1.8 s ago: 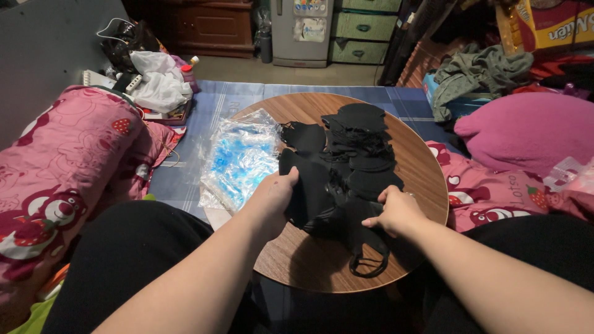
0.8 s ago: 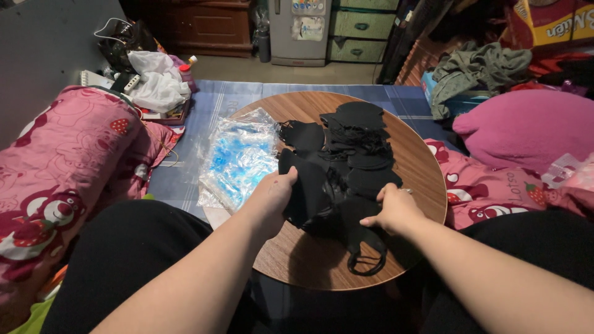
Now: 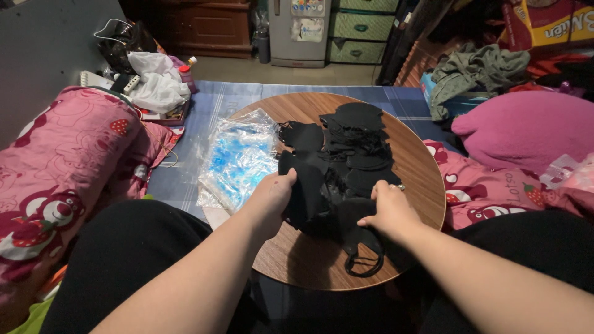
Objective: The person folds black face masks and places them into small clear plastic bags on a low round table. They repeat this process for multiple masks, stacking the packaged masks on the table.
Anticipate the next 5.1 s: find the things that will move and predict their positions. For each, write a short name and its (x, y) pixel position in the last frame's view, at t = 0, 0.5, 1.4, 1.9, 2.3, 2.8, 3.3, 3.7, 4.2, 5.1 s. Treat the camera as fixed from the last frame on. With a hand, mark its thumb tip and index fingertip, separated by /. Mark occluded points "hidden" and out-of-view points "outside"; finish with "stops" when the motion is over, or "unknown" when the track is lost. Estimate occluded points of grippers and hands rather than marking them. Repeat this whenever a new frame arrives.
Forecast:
stack of black face masks: (305, 193) (303, 193) (318, 206) (320, 202) (322, 200) (323, 202) (324, 203) (315, 198) (302, 192) (317, 196)
black face mask: (358, 224) (354, 211) (340, 209) (344, 210) (346, 212) (346, 211) (331, 201) hidden hidden hidden
black face mask: hidden hidden hidden hidden hidden hidden (367, 222) (362, 219) (362, 182) (336, 200)
left hand: (295, 167)/(294, 177) (289, 165)/(291, 176) (328, 155)/(351, 178) (348, 183)/(346, 189) (351, 191)/(347, 193) (352, 188)/(350, 193) (336, 180)/(335, 187) (307, 169)/(307, 174) (295, 165)/(299, 171) (336, 190)/(345, 191)
right hand: (362, 224)/(374, 201) (359, 199)/(365, 184) (328, 186)/(331, 160) (331, 180)/(336, 162) (329, 180)/(336, 166) (329, 177)/(337, 165) (356, 182)/(365, 174) (365, 226)/(383, 205) (364, 172)/(372, 162) (330, 178)/(332, 169)

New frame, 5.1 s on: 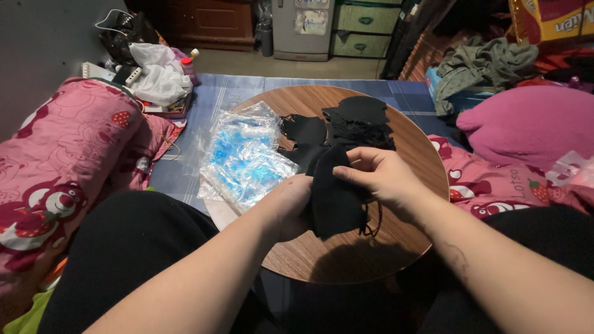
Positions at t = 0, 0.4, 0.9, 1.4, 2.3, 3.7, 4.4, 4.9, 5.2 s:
stack of black face masks: (317, 190) (315, 191) (315, 192) (322, 197) (298, 181) (300, 183) stops
black face mask: (336, 195) (336, 193) (333, 193) (334, 200) (291, 167) hidden hidden hidden hidden
black face mask: hidden hidden hidden hidden (346, 204) (358, 195) (356, 189) (356, 184) (348, 169)
left hand: (337, 185)/(346, 186) (321, 161)/(344, 180) (302, 132)/(340, 164) (340, 168)/(346, 177) (287, 131)/(288, 151) (290, 138)/(291, 156) (296, 142)/(294, 162) stops
right hand: (331, 173)/(333, 164) (332, 168)/(327, 155) (336, 169)/(340, 156) (336, 173)/(344, 163) (332, 231)/(349, 216) (347, 215)/(386, 175) (342, 208)/(371, 170) (336, 217)/(344, 184) (355, 194)/(354, 161)

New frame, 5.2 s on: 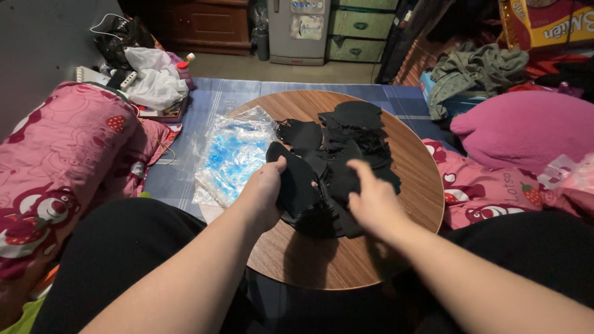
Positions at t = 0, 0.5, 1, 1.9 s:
stack of black face masks: (299, 189) (302, 191) (313, 199) (323, 204)
black face mask: (345, 173) (360, 140) (332, 197) (334, 207)
left hand: (295, 149)/(292, 168) (301, 150)/(297, 170) (313, 142)/(339, 174) (346, 177)/(340, 183)
right hand: (353, 198)/(351, 165) (382, 127)/(393, 116) (332, 171)/(341, 156) (327, 177)/(337, 160)

